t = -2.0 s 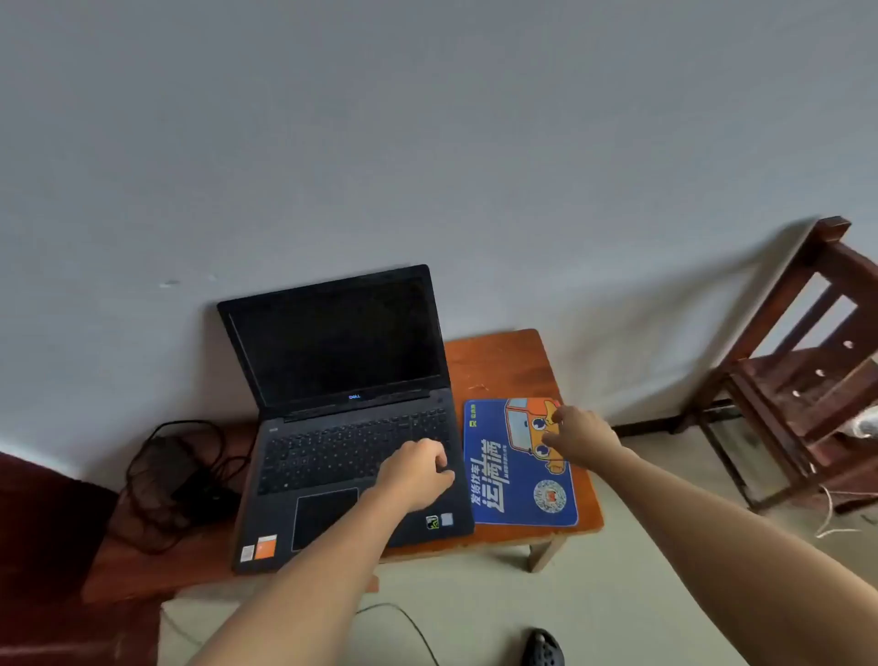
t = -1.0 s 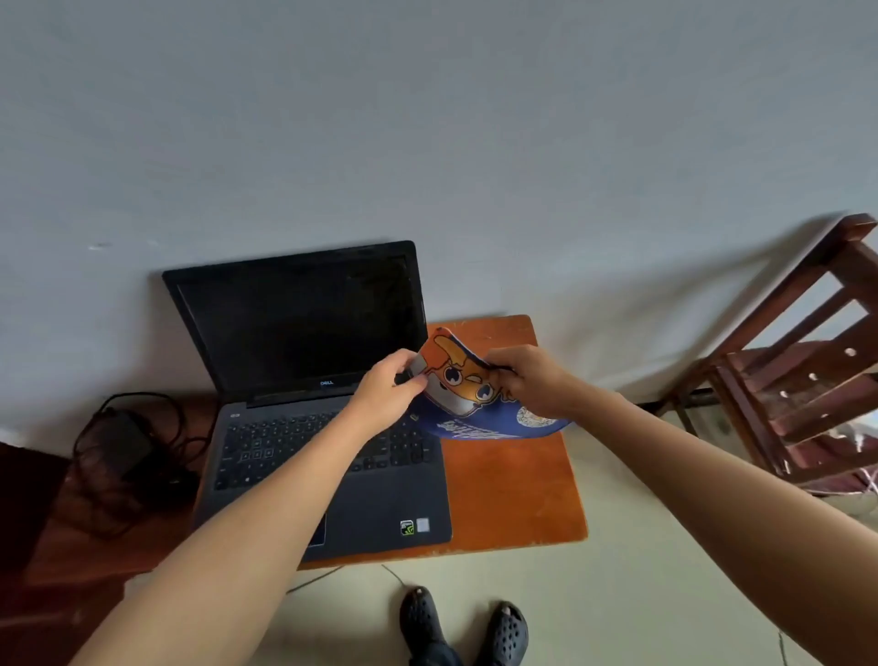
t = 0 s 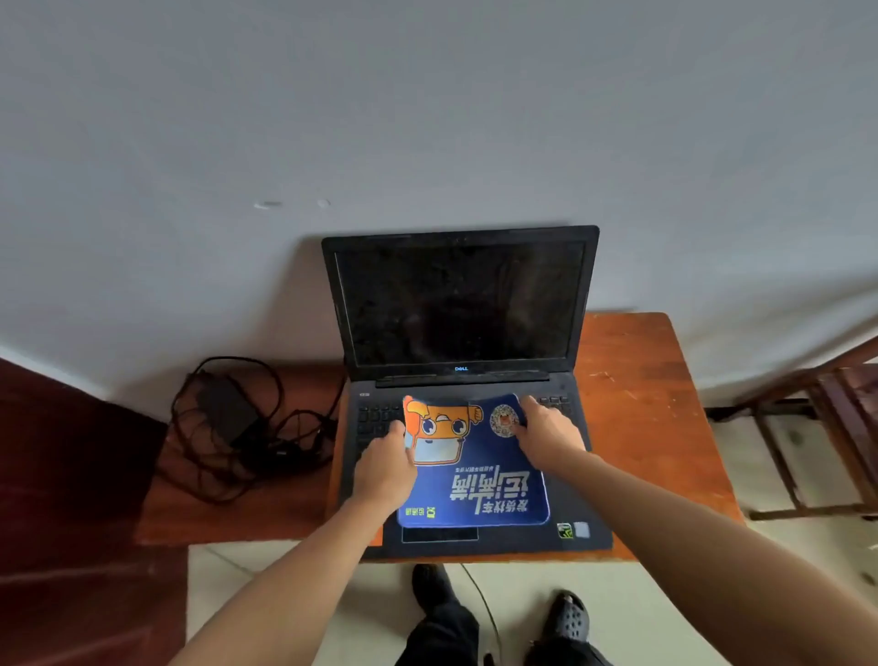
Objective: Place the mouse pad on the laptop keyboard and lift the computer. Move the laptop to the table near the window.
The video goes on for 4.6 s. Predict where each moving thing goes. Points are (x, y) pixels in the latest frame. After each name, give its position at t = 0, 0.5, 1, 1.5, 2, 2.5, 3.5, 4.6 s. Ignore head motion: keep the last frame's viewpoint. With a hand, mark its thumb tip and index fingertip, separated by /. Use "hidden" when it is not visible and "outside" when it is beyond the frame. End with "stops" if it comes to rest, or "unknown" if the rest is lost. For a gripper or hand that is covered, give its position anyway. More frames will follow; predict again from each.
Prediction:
black Dell laptop: (462, 380) (459, 382) (460, 383) (462, 387) (491, 415) (751, 518) outside outside
left hand: (407, 443)/(402, 440) (369, 427)/(345, 420) (384, 418)/(354, 407) (385, 414)/(355, 401) (398, 419)/(377, 397) (621, 454)/(593, 412) outside outside
right hand: (514, 423)/(522, 413) (543, 423)/(571, 402) (542, 401)/(578, 390) (552, 398)/(581, 381) (597, 461)/(628, 451) outside outside unknown

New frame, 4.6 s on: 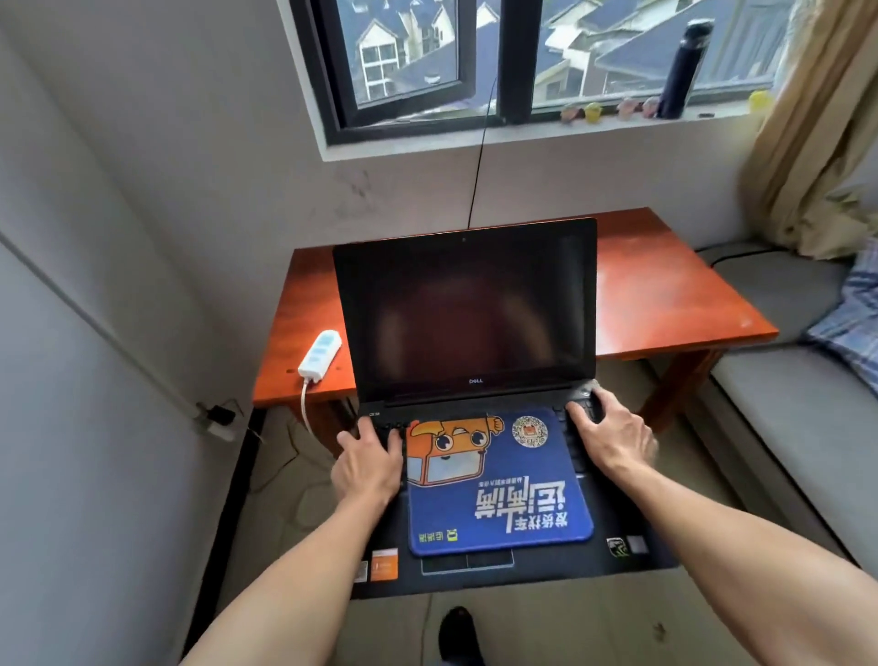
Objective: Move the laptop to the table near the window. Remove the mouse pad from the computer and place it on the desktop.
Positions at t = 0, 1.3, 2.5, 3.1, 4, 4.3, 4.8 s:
black Dell laptop: (476, 394) (439, 288) stops
blue cartoon mouse pad: (494, 479) (494, 479) (494, 479) (471, 312) (581, 316) stops
left hand: (392, 428)/(366, 425) (390, 297)/(376, 297) (398, 308)/(387, 305) (437, 283)/(439, 288) (507, 295)/(504, 293) (425, 329)/(410, 328) (406, 344)/(374, 334)
right hand: (571, 402)/(593, 384) (496, 275)/(513, 276) (491, 286)/(501, 285) (498, 281)/(499, 288) (583, 282)/(581, 268) (519, 303)/(525, 300) (510, 317)/(517, 307)

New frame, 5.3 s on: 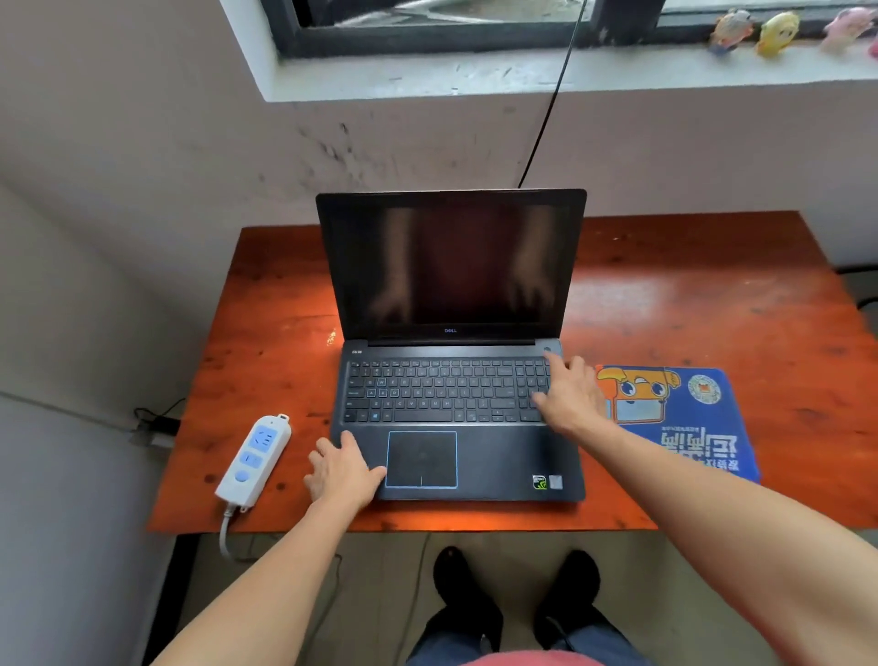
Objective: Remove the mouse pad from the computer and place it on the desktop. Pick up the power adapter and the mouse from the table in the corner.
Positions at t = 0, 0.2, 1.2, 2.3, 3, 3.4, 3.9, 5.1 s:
blue cartoon mouse pad: (675, 423) (675, 423) (675, 423) (680, 427) (706, 440) (706, 440) hidden hidden
left hand: (384, 460)/(344, 430) (398, 429)/(374, 402) (398, 440)/(375, 410) (621, 453)/(601, 444) (618, 473)/(595, 458) (399, 661)/(384, 635) outside unknown
right hand: (538, 392)/(549, 354) (460, 260)/(467, 214) (441, 255)/(440, 202) (721, 419)/(724, 410) (695, 410)/(696, 386) (449, 519)/(439, 504) outside unknown

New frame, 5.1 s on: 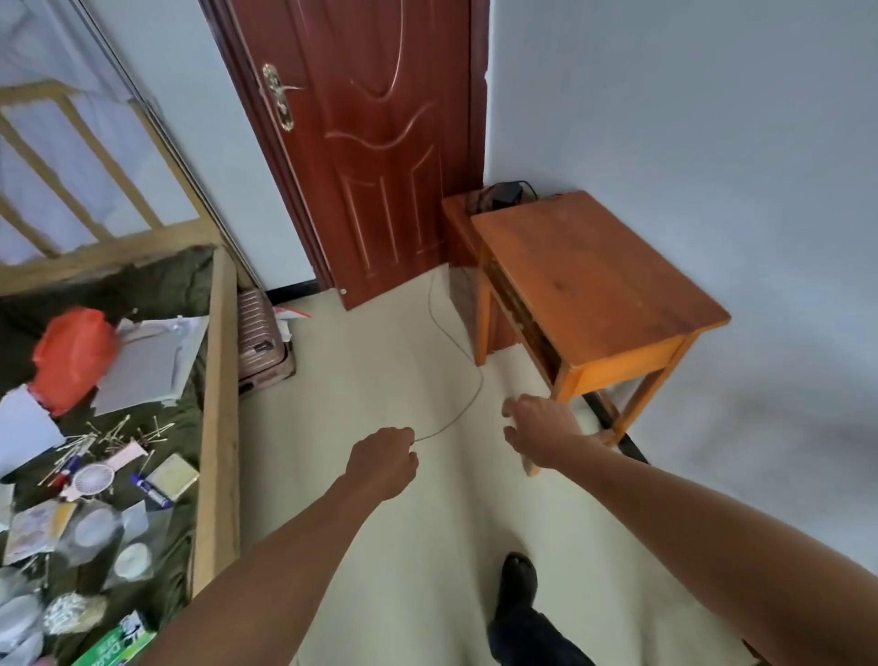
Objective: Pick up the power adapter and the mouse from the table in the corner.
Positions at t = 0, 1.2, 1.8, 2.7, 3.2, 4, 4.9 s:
black power adapter with cables: (505, 194) (505, 194) (505, 194) (505, 194) (501, 165) (508, 194) (485, 181)
left hand: (412, 448)/(409, 440) (392, 189)/(392, 193) (434, 158)/(435, 163) (441, 170)/(442, 169) (477, 151)/(475, 161) (477, 157)/(481, 162) (487, 162)/(488, 169)
right hand: (503, 419)/(503, 406) (450, 193)/(451, 198) (485, 185)/(489, 188) (463, 190)/(464, 190) (463, 162)/(462, 165) (490, 198)/(514, 206) (477, 176)/(498, 178)

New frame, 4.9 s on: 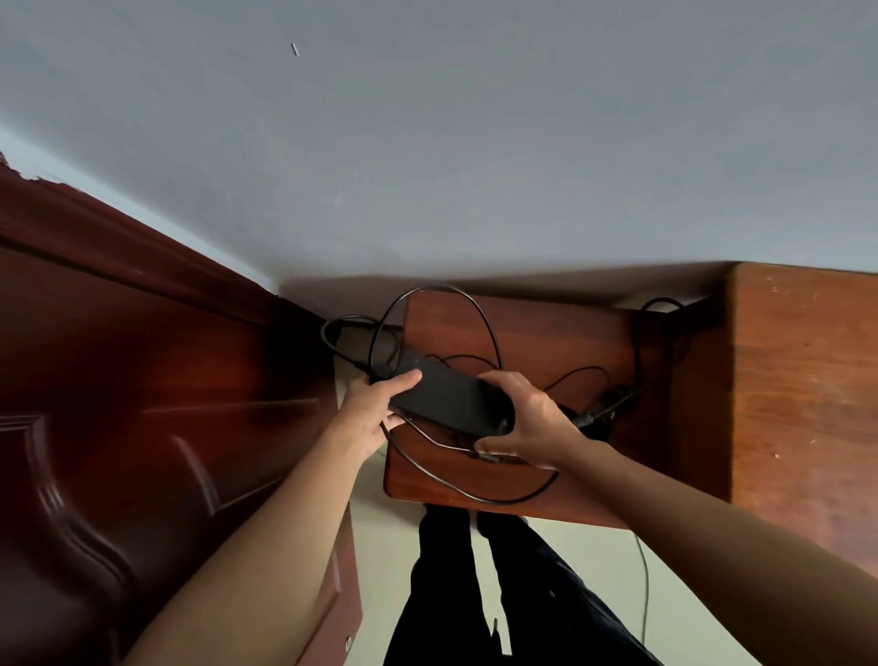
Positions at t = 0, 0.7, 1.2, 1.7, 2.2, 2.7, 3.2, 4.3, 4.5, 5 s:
black power adapter with cables: (447, 397) (425, 443) (414, 459) (421, 454) (398, 391) (426, 283) outside hidden hidden hidden
black wired mouse: (560, 416) (560, 416) (510, 451) (505, 452) (536, 390) (651, 421) outside hidden hidden hidden
left hand: (422, 379)/(413, 370) (399, 428)/(398, 420) (391, 452)/(386, 446) (396, 448)/(389, 444) (358, 386)/(351, 389) (334, 295)/(325, 287) unknown
right hand: (477, 448)/(480, 376) (561, 395)/(597, 364) (515, 474)/(503, 423) (514, 462)/(511, 441) (521, 433)/(534, 407) (600, 481)/(631, 446) outside unknown

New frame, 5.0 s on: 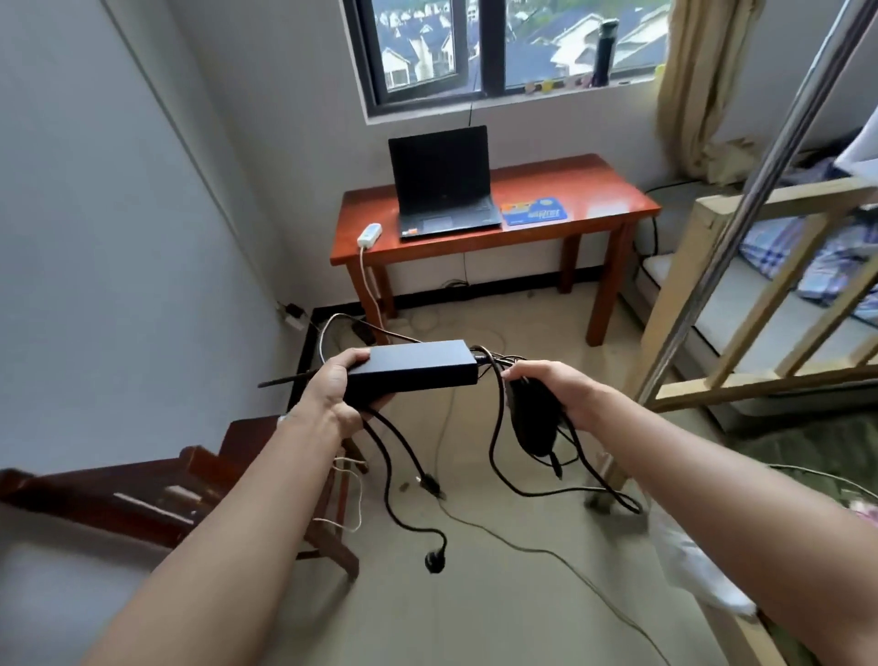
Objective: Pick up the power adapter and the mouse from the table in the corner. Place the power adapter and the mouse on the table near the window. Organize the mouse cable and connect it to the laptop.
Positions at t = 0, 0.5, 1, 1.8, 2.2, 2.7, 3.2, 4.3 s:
black power adapter with cables: (410, 368) (443, 214) (508, 120) (565, 35) (554, 91) (530, 158) (527, 177) (539, 139)
black wired mouse: (534, 413) (513, 250) (560, 158) (604, 65) (592, 110) (576, 164) (577, 173) (604, 82)
left hand: (378, 354)/(380, 361) (423, 205)/(424, 208) (492, 115)/(492, 119) (554, 32)/(551, 37) (543, 91)/(544, 91) (520, 155)/(522, 157) (517, 169)/(503, 182) (549, 126)/(547, 130)
right hand: (501, 381)/(504, 392) (495, 224)/(497, 242) (554, 137)/(547, 142) (603, 41)/(599, 49) (584, 99)/(583, 103) (559, 161)/(568, 165) (568, 167)/(570, 171) (598, 74)/(593, 81)

